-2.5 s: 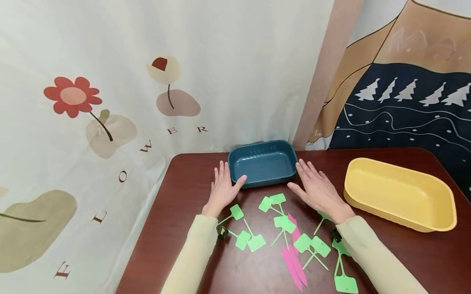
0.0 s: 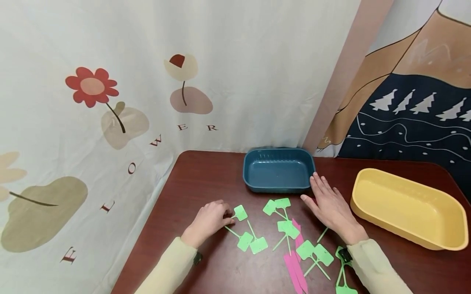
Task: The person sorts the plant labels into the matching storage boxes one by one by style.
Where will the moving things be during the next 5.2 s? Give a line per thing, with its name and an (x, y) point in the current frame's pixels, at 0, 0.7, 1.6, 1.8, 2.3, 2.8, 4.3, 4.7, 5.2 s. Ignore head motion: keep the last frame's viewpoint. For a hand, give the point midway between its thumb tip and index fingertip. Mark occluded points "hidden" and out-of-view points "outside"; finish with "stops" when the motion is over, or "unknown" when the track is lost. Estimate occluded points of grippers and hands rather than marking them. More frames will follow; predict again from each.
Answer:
green T-shaped plant label: (240, 213) (241, 214) (252, 187) (261, 178) (276, 172) (278, 173) (284, 182) stops
left hand: (226, 221) (217, 219) (231, 193) (240, 184) (253, 175) (257, 174) (275, 176) (264, 193) (244, 209)

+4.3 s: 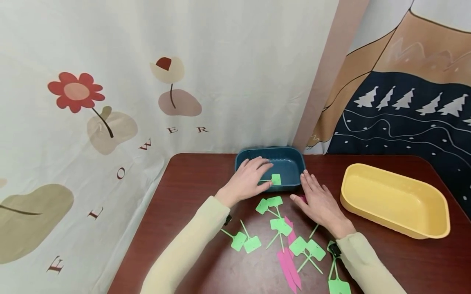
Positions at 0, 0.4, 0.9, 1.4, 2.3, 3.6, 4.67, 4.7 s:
green T-shaped plant label: (238, 241) (238, 241) (238, 241) (238, 241) (237, 242) (256, 185) (271, 174) (271, 174)
left hand: (266, 175) (255, 192) (236, 209) (227, 230) (220, 234) (237, 186) (251, 176) (250, 176)

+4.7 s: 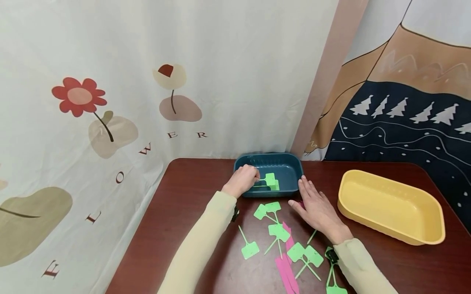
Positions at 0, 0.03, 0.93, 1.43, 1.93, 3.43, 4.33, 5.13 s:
green T-shaped plant label: (250, 250) (250, 250) (250, 250) (250, 250) (250, 250) (250, 250) (250, 251) (253, 240)
left hand: (249, 180) (249, 181) (253, 181) (253, 177) (246, 193) (241, 240) (238, 241) (236, 231)

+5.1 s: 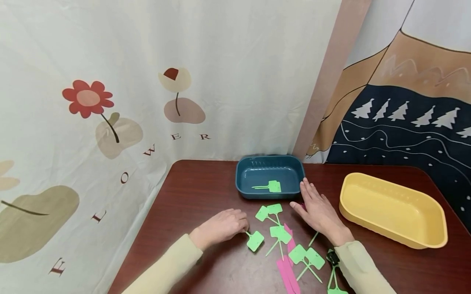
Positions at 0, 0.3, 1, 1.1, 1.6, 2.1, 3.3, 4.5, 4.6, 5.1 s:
green T-shaped plant label: (255, 241) (256, 230) (266, 208) (267, 202) (275, 181) (276, 175) (273, 186) stops
left hand: (238, 232) (239, 222) (246, 206) (248, 200) (256, 182) (258, 177) (257, 183) (259, 193) (260, 198) (248, 196)

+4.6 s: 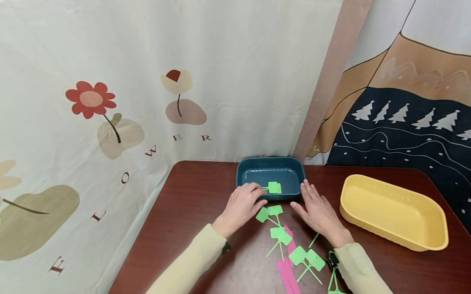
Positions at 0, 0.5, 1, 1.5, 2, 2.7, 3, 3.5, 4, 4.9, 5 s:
green T-shaped plant label: hidden hidden hidden (318, 223) (311, 221) (305, 226) (305, 227) (302, 230) (297, 214) (272, 179) (269, 182)
left hand: (260, 198) (248, 197) (239, 181) unknown

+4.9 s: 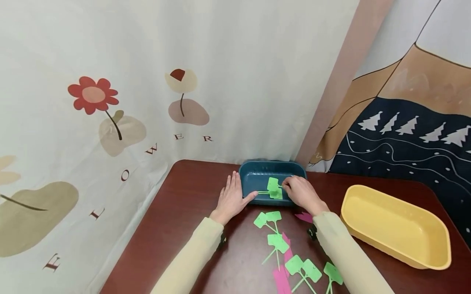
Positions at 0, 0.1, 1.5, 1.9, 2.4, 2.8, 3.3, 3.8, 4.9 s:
green T-shaped plant label: (273, 185) (270, 187) (266, 192) stops
green T-shaped plant label: (274, 216) (274, 216) (274, 216) (274, 216) (274, 216) (274, 216) (275, 217) (278, 222) (279, 189)
green T-shaped plant label: (261, 220) (261, 220) (261, 220) (261, 220) (261, 220) (261, 220) (266, 221) (270, 229) (269, 232)
right hand: (277, 188) (274, 189) (307, 233) (312, 242) (291, 236) (271, 231) (276, 232) (283, 235) (285, 197)

